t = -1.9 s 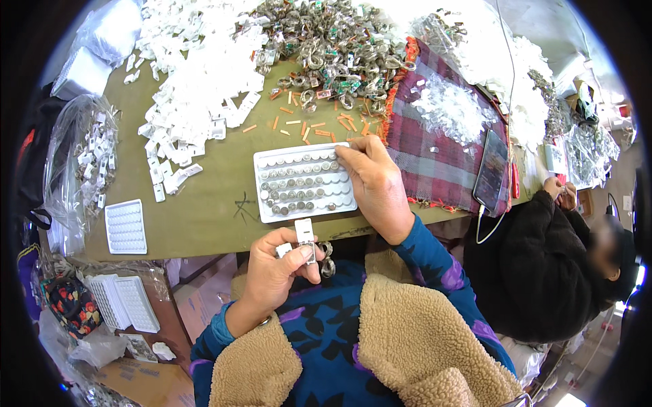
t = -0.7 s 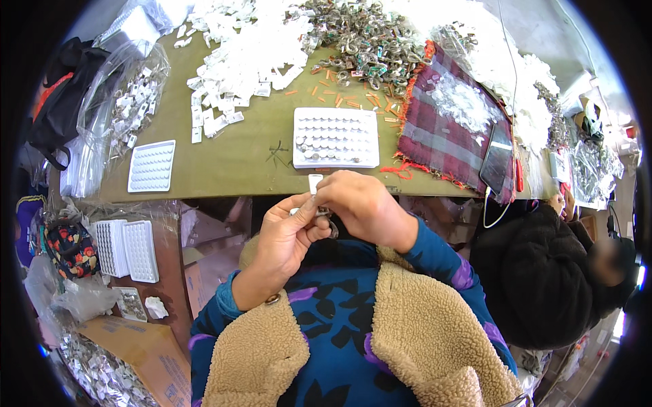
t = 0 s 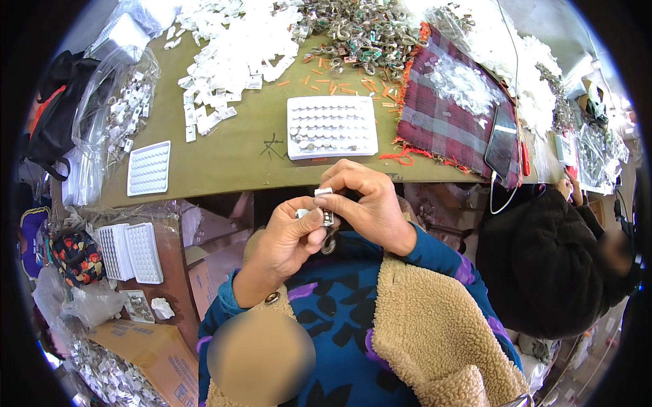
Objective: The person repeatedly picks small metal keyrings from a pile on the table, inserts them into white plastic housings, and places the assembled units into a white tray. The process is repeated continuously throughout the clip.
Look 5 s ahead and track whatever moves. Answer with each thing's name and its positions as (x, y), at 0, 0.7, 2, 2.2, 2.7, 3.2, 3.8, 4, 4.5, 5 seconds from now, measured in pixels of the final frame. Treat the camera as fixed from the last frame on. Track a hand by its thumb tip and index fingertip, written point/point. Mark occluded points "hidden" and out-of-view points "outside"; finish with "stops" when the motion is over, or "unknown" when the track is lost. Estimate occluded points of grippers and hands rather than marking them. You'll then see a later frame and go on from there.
white plastic housing with wire coil: (325, 203) (349, 204) (317, 197) (312, 195) (274, 170) (259, 150) hidden hidden hidden (254, 206)
white plastic housing: (302, 213) hidden (286, 210) (282, 202) (250, 179) (253, 161) (256, 143) (253, 145) (257, 154) (271, 180)
coiled LED wire with green circuit board: hidden hidden hidden hidden hidden hidden hidden (315, 47) (315, 109) (320, 219)
left hand: (315, 205)/(325, 210) (338, 187)/(345, 197) (312, 201)/(317, 193) (303, 195)/(313, 186) (254, 169)/(278, 153) (247, 135)/(267, 130) (247, 148)/(262, 143) (244, 151)/(259, 145) (256, 165)/(265, 151) (289, 195)/(278, 180)
right hand: (318, 205)/(322, 194) (384, 205)/(392, 185) (331, 216)/(310, 198) (330, 195)/(326, 183) (317, 116)/(305, 105) (295, 93)/(280, 87) (320, 67)/(319, 64) (314, 50)/(315, 47) (322, 90)/(317, 93) (312, 191)/(303, 195)

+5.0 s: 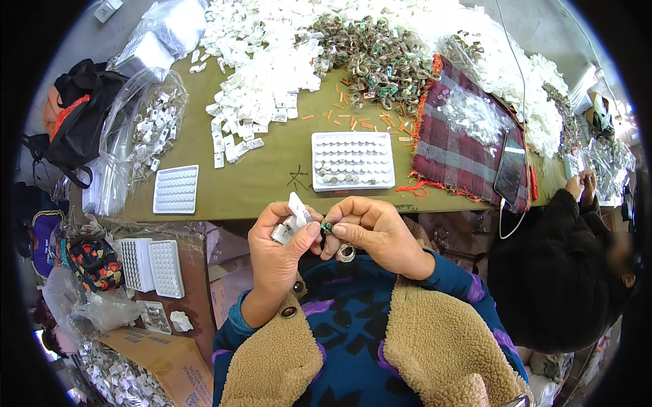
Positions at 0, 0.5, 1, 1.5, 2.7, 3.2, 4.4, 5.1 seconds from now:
white plastic housing with wire coil: (282, 233) (298, 231) (292, 231) (294, 229) (287, 227) (271, 245) (276, 241) (301, 241)
white plastic housing: (298, 211) (317, 210) (312, 213) (309, 208) (298, 206) (294, 231) (290, 227) (325, 218)
coiled LED wire with green circuit board: (342, 247) (348, 239) (342, 246) (341, 230) hidden (325, 219) (331, 247) (342, 232)
left hand: (314, 225)/(305, 211) (328, 221)/(321, 212) (318, 228)/(317, 212) (307, 221)/(312, 208) (302, 220)/(306, 206) (314, 234)/(298, 222) (290, 232)/(301, 221) (328, 233)/(332, 225)
right hand: (335, 222)/(327, 225) (342, 213)/(337, 217) (331, 224)/(330, 222) (327, 233)/(328, 215) (322, 234)/(315, 210) (325, 234)/(312, 187) (319, 240)/(323, 241) (339, 230)/(341, 222)

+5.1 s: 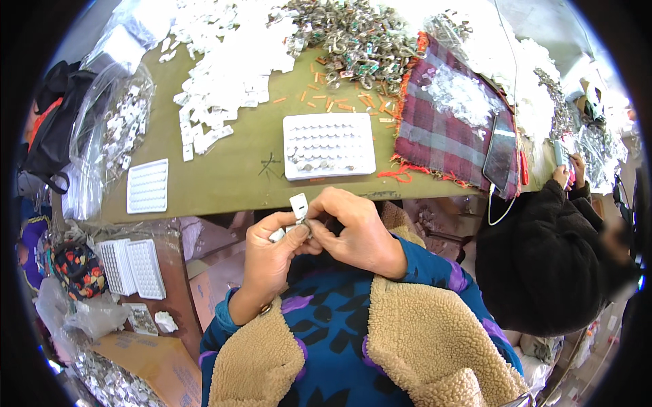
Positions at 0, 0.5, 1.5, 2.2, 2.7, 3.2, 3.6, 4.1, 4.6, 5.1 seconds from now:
white plastic housing with wire coil: (276, 235) (283, 218) (269, 210) (285, 221) (280, 223) (277, 211) (279, 209) (271, 233) (257, 233) (274, 229)
white plastic housing: (301, 209) (311, 202) (296, 192) (307, 194) (302, 194) (302, 199) (305, 187) (294, 205) (279, 211) (301, 210)
coiled LED wire with green circuit board: (319, 223) (326, 213) (316, 202) hidden hidden (324, 206) (327, 193) hidden hidden hidden
left hand: (304, 224)/(308, 215) (306, 207)/(315, 200) (287, 199)/(301, 190) (300, 209)/(311, 202) (299, 211)/(308, 205) (301, 205)/(310, 196) (300, 196)/(313, 185) (288, 221)/(302, 216) (278, 220)/(289, 212) (301, 222)/(305, 216)
right hand: (315, 221)/(317, 213) (351, 175)/(354, 163) (355, 161)/(348, 148) (325, 216)/(315, 204) (317, 226)/(304, 207) (364, 139)/(356, 128) (345, 187)/(340, 174) (309, 224)/(301, 218) (309, 219)/(297, 199) (299, 205)/(303, 198)

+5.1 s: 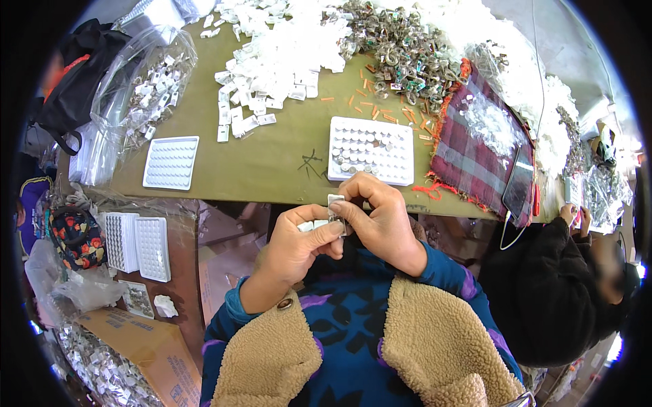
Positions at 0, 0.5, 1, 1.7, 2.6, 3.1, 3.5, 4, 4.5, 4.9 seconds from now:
white plastic housing with wire coil: (307, 226) hidden hidden hidden (342, 217) (318, 227) (315, 226) hidden hidden hidden
white plastic housing: (337, 211) (325, 220) (341, 230) (368, 225) (369, 218) (353, 225) (350, 221) (346, 218) hidden hidden
white plastic housing: hidden hidden hidden hidden hidden hidden hidden hidden (223, 134) (237, 131)
coiled LED wire with green circuit board: hidden hidden hidden (375, 239) (382, 221) hidden hidden hidden hidden hidden
left hand: (336, 223)/(339, 218) (309, 214)/(332, 209) (324, 217)/(339, 214) (359, 214)/(368, 215) (358, 211)/(370, 206) (338, 220)/(352, 210) (341, 218)/(348, 212) (337, 210)/(345, 205) (134, 66)/(125, 63) (231, 117)/(220, 121)
right hand: (336, 206)/(341, 199) (331, 234)/(335, 223) (359, 248)/(363, 236) (465, 150)/(465, 144) (456, 141)/(458, 136) (366, 221)/(369, 212) (362, 222)/(363, 214) (372, 209)/(374, 204) (434, 176)/(437, 173) (415, 184)/(419, 179)

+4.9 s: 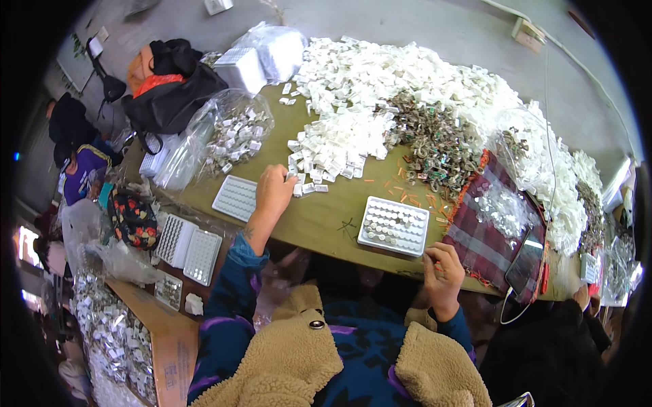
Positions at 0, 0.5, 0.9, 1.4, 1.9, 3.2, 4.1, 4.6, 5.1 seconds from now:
white plastic housing: (297, 190) (361, 259) (367, 289) (353, 250) (355, 224) (346, 274) (348, 259) (347, 266) (344, 273)
coiled LED wire with green circuit board: hidden hidden hidden (435, 151) (382, 223) (369, 280) (375, 294) (354, 274) (369, 276)
left hand: (294, 177)/(285, 178) (350, 254)/(357, 247) (356, 292)/(372, 290) (344, 255)/(359, 253) (341, 228)/(364, 225) (343, 279)/(356, 276) (344, 270)/(351, 255) (342, 270)/(352, 263) (354, 282)/(349, 264)
right hand: (426, 256)/(428, 251) (369, 264)/(370, 258) (410, 205)/(411, 204) (439, 145)/(439, 144) (390, 229)/(392, 223) (393, 265)/(386, 258) (371, 272)/(373, 268) (360, 278)/(363, 270) (364, 282)/(363, 255)

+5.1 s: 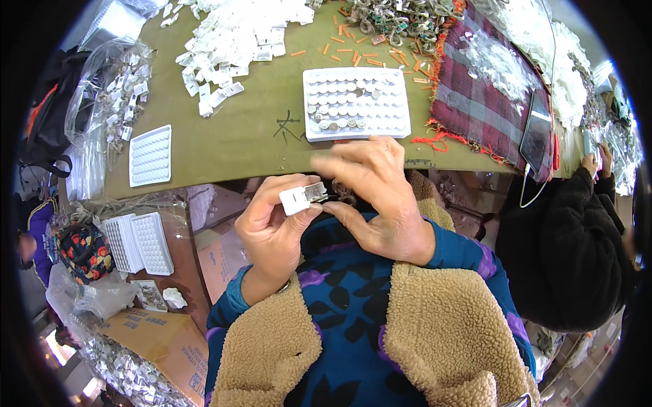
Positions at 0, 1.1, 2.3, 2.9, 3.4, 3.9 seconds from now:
white plastic housing: (303, 197) (312, 184) (337, 158) (332, 155) (333, 166) (333, 165)
coiled LED wire with green circuit board: (341, 190) (350, 210) (358, 188) (357, 184) (358, 208) (364, 188)
left hand: (322, 206)/(306, 181) (306, 193)/(322, 175) (333, 166)/(344, 154) (325, 168)/(338, 151) (325, 184)/(341, 172) (335, 169)/(345, 156)
right hand: (337, 200)/(320, 164) (357, 197)/(350, 189) (376, 150)/(360, 122) (358, 172)/(353, 157) (350, 180)/(342, 156) (398, 111)/(386, 89)

